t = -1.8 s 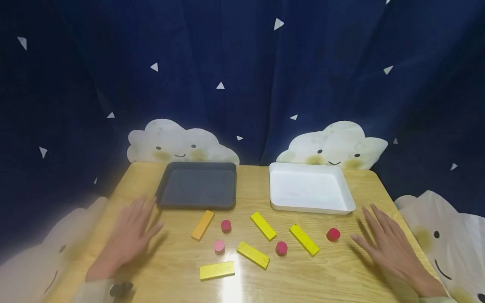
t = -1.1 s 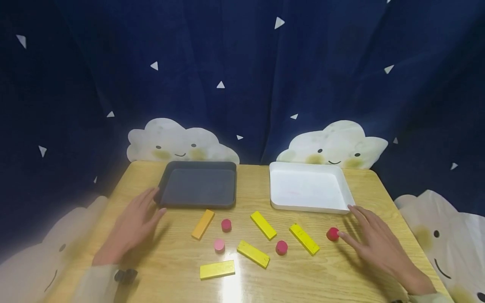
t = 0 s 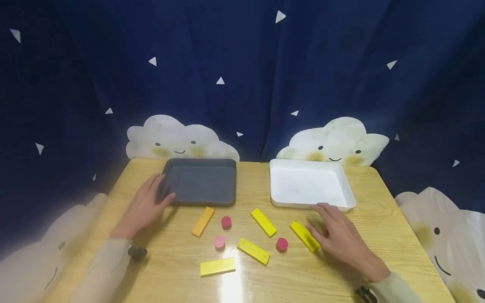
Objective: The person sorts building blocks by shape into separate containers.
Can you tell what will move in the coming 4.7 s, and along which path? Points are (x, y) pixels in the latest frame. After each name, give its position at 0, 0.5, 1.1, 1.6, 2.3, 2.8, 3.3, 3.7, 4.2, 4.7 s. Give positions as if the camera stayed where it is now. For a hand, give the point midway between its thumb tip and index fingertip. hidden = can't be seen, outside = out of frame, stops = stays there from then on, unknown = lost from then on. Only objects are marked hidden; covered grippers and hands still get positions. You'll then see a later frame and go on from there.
yellow rectangular block: (305, 237) (305, 237) (302, 234) (302, 234) (301, 235) (301, 236) (301, 232) (303, 223) (292, 206) (273, 190)
right hand: (310, 217) (303, 221) (299, 229) (302, 232) (302, 234) (302, 234) (303, 231) (305, 221) (294, 205) (275, 190)

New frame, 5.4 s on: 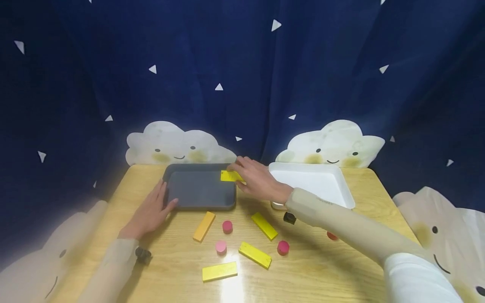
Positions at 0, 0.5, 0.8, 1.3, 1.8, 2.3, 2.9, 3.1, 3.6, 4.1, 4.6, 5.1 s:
yellow rectangular block: (232, 177) (204, 168) (195, 166) (187, 169) (187, 171) (188, 172) (188, 174) (187, 174) (187, 175) (189, 175) stops
right hand: (234, 176) (207, 167) (199, 165) (190, 167) (191, 169) (192, 170) (191, 172) (191, 172) (190, 172) (191, 173) (193, 175) (200, 180)

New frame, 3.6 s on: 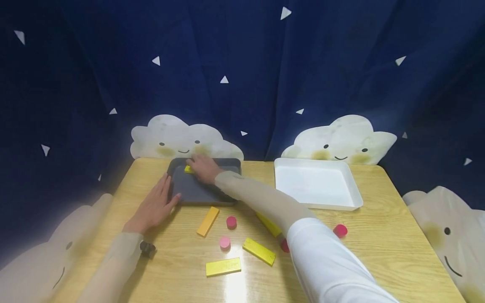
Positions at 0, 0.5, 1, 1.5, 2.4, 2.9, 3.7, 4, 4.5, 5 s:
right hand: (194, 167) (195, 168) (198, 170) (204, 175) (237, 191) (259, 200) (265, 213) (264, 215) (266, 218) (268, 219)

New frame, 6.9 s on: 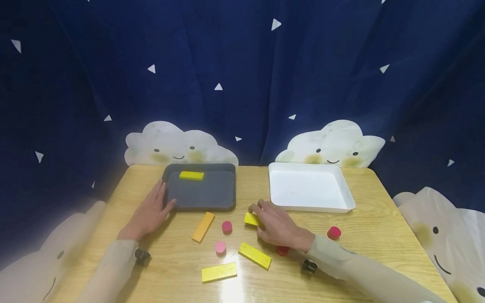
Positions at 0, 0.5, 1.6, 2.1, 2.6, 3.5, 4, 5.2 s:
yellow rectangular block: (255, 221) (253, 212) (234, 183) (222, 174) (217, 173) stops
right hand: (256, 219) (253, 210) (235, 182) (223, 174) (217, 173) stops

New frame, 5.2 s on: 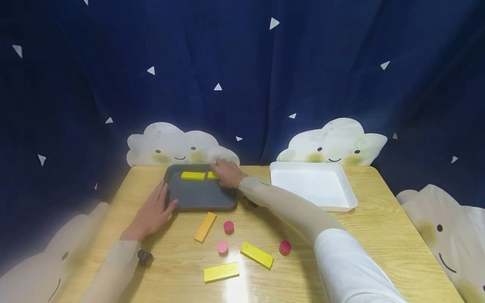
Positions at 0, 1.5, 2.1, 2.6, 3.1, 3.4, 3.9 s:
right hand: (219, 173) (225, 176) (235, 187) (243, 197) (247, 212) (248, 221) (249, 235)

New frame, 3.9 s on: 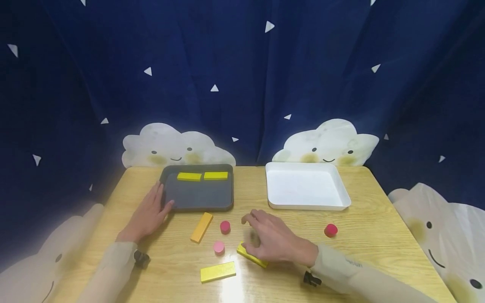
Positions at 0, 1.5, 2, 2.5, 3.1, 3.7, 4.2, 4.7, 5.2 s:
yellow rectangular block: (252, 256) (248, 254) (248, 255) (249, 256) (248, 255) (244, 244) (239, 230) (228, 213) (216, 196)
right hand: (246, 234) (249, 251) (249, 253) (249, 256) (248, 253) (248, 243) (242, 228) (227, 212) (215, 196)

